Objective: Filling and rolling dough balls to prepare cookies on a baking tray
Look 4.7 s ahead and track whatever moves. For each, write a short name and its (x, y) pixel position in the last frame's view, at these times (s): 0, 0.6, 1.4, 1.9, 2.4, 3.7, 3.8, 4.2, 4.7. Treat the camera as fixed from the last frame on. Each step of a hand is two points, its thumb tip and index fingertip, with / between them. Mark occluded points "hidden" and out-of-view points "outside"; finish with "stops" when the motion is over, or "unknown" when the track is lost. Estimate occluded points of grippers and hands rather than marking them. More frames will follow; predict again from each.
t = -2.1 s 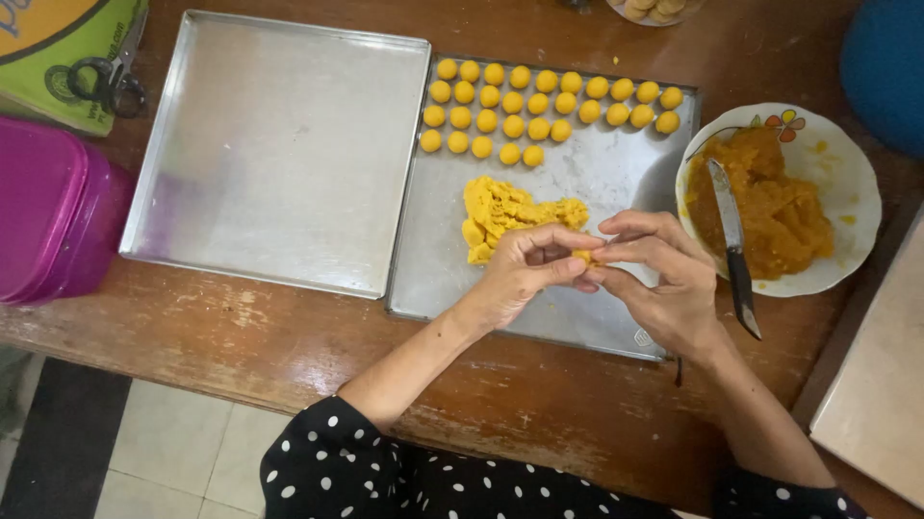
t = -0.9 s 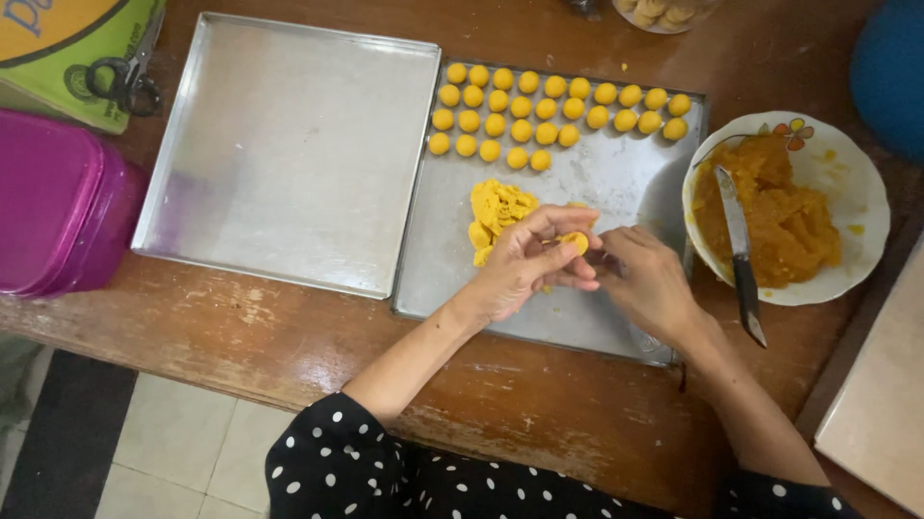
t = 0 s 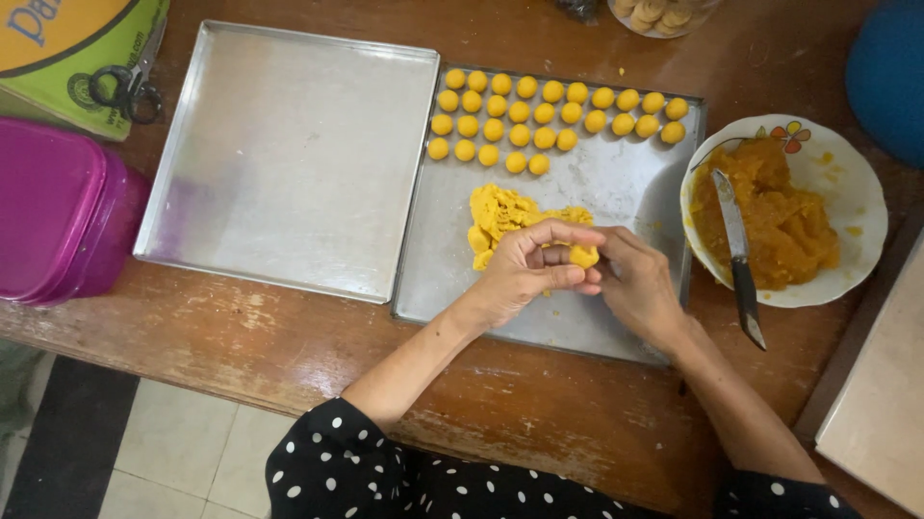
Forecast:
yellow dough ball: (583, 255) (581, 252) (575, 246) (579, 242) (584, 252) (571, 239) (575, 243) (578, 245) (562, 231)
left hand: (585, 267)/(600, 231) (583, 259)/(597, 233) (576, 252)/(586, 224) (572, 244)/(584, 217) (584, 258)/(591, 230) (566, 233)/(578, 216) (572, 239)/(582, 220) (580, 245)/(591, 213) (547, 213)/(581, 207)
right hand: (589, 261)/(581, 248) (586, 263)/(583, 256) (595, 263)/(580, 260) (616, 246)/(618, 224) (589, 265)/(595, 237) (600, 241)/(600, 225) (576, 261)/(586, 224) (576, 264)/(588, 212) (603, 229)/(617, 203)

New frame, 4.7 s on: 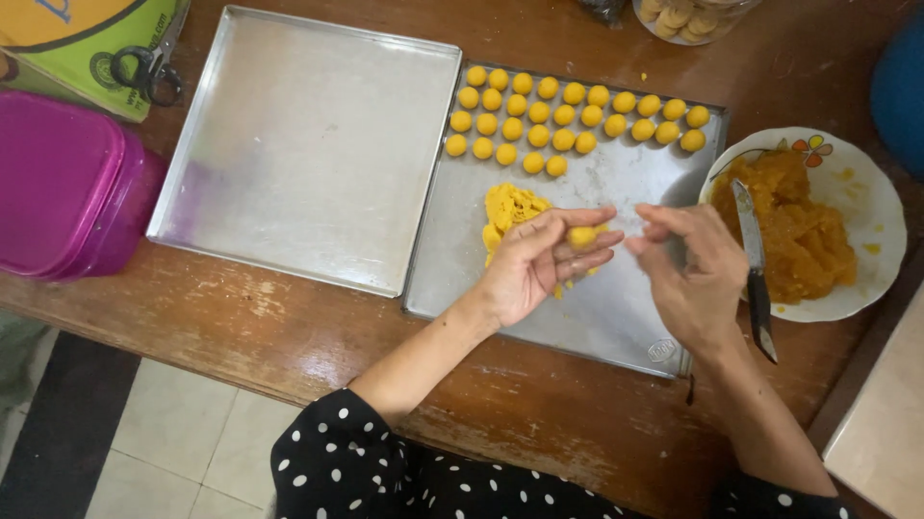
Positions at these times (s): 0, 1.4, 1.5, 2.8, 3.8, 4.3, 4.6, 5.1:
yellow dough ball: (582, 235) (567, 236) hidden hidden hidden (517, 285) (566, 268) (594, 264)
left hand: (568, 216)/(602, 212) (516, 191)/(584, 176) (506, 187)/(578, 171) (512, 194)/(602, 189) (504, 185)/(587, 176) (491, 185)/(573, 172) (541, 211)/(602, 207) (588, 241)/(617, 252)
right hand: (623, 235)/(639, 210) (542, 318)/(541, 244) (514, 388)/(486, 299) (526, 331)/(522, 250) (518, 391)/(491, 296) (547, 383)/(514, 299) (555, 284)/(558, 244) (566, 294)/(590, 229)

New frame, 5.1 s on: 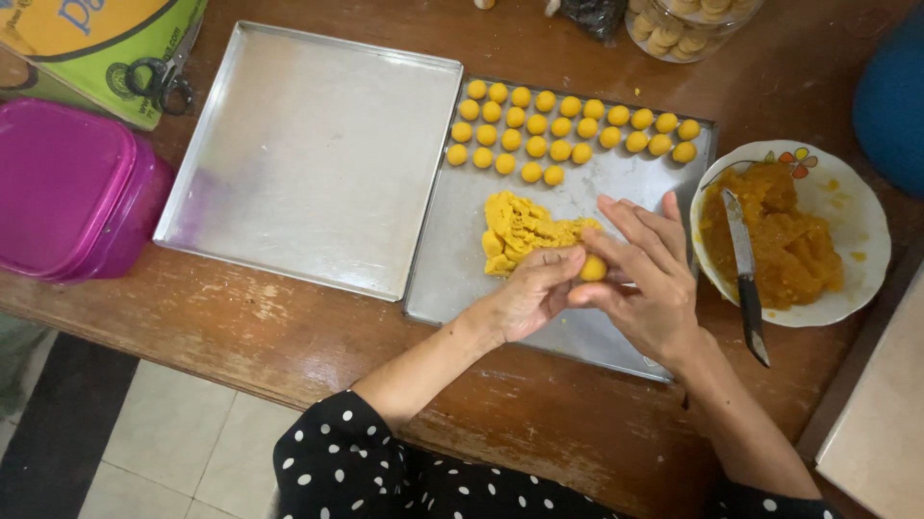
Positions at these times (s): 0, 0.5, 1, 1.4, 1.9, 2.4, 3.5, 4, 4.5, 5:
yellow dough ball: (591, 267) hidden hidden hidden hidden hidden (513, 281) (535, 273) (552, 267) (615, 162)
left hand: (584, 246)/(612, 256) (512, 203)/(579, 193) (494, 186)/(566, 168) (515, 207)/(599, 205) (523, 199)/(608, 196) (521, 195)/(601, 189) (494, 201)/(574, 192) (506, 216)/(569, 214) (529, 228)/(574, 239) (553, 269)/(591, 264)
right hand: (564, 295)/(587, 232) (507, 394)/(486, 300) (516, 410)/(485, 307) (510, 357)/(491, 263) (512, 378)/(488, 296) (520, 401)/(494, 315) (528, 347)/(506, 276) (528, 291)/(529, 251) (526, 279)/(545, 242) (605, 176)/(618, 145)

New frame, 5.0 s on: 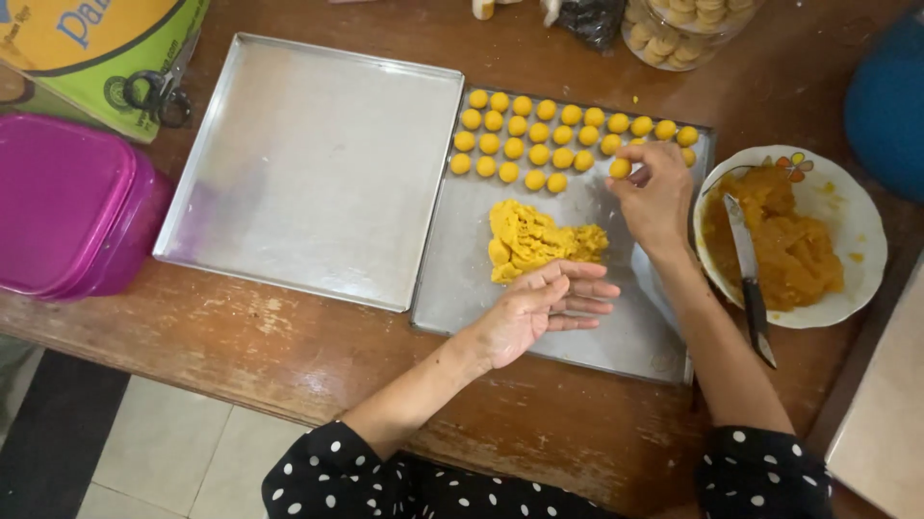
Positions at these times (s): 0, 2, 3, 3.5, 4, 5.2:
piece of yellow dough: hidden hidden (590, 250) (578, 256) (557, 248) (579, 254)
left hand: (567, 277)/(603, 270) (747, 510)/outside (584, 261)/(604, 225) (580, 258)/(600, 232) (565, 244)/(578, 233) (583, 256)/(590, 223)
right hand: (609, 183)/(622, 152) (591, 242)/(588, 231) (592, 256)/(597, 237) (586, 267)/(589, 255) (583, 270)/(590, 242) (594, 254)/(597, 244)

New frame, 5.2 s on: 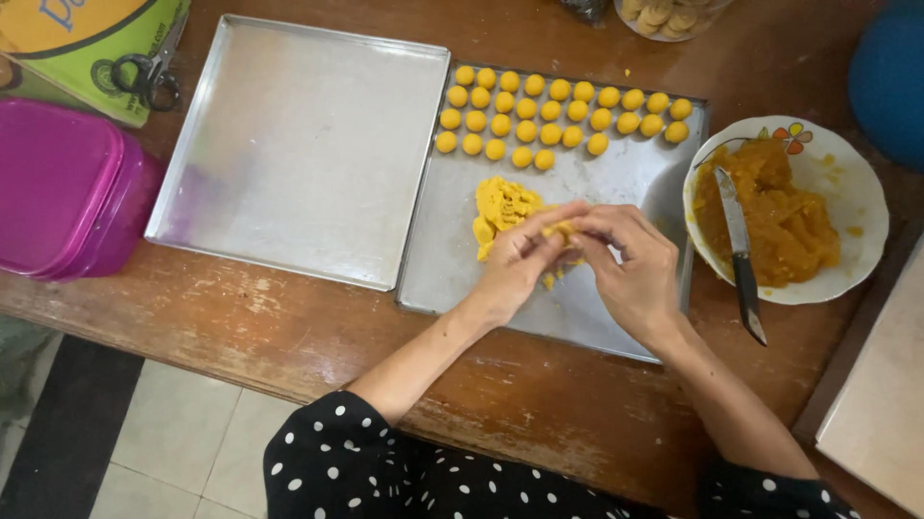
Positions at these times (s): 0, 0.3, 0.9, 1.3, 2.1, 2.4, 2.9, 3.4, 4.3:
piece of yellow dough: (559, 231) (555, 236) (541, 224) (560, 228) (574, 234) (575, 241) (575, 246) (596, 251) (650, 251)
black-handled knife: (739, 254) (739, 254) (739, 254) (739, 254) (739, 254) (739, 254) (739, 254) (739, 254) (768, 231)
left hand: (564, 233)/(572, 199) (567, 244)/(578, 219) (551, 226)/(561, 208) (551, 221)/(567, 201) (560, 230)/(579, 201) (566, 237)/(582, 208) (565, 241)/(583, 210) (598, 249)/(618, 218) (631, 243)/(663, 231)
right hand: (572, 230)/(574, 219) (573, 238)/(567, 231) (574, 233)/(580, 216) (562, 237)/(570, 213) (579, 229)/(575, 220) (581, 239)/(571, 227) (585, 246)/(576, 238) (612, 254)/(598, 248) (793, 301)/(780, 238)

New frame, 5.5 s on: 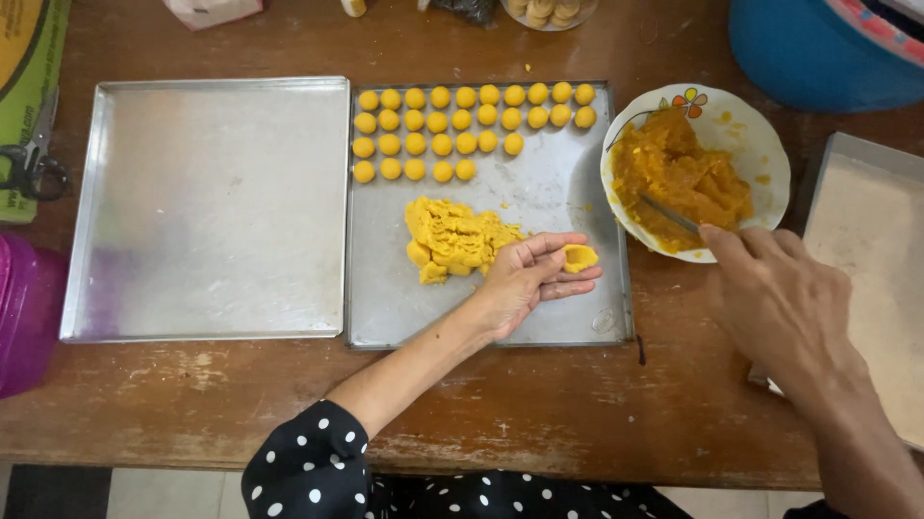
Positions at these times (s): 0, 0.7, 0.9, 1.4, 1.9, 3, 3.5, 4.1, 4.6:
piece of yellow dough: (579, 258) (575, 253) (574, 252) (574, 247) (569, 235) (561, 237) (559, 230) (560, 236) (564, 236)
black-handled knife: (696, 229) (693, 236) (695, 239) (686, 247) (664, 260) (655, 270) (649, 273) (663, 257) (685, 207)
left hand: (567, 255)/(586, 241) (563, 265)/(581, 234) (564, 254)/(580, 236) (561, 261)/(576, 230) (553, 243)/(571, 217) (556, 249)/(568, 217) (553, 246)/(559, 213) (557, 251)/(563, 219) (558, 251)/(569, 219)
right hand: (736, 267)/(707, 232) (738, 266)/(704, 238) (744, 280)/(712, 239) (716, 270)/(688, 240) (693, 279)/(679, 265) (691, 281)/(653, 280) (694, 287)/(664, 279) (698, 268)/(669, 262) (701, 235)/(691, 214)

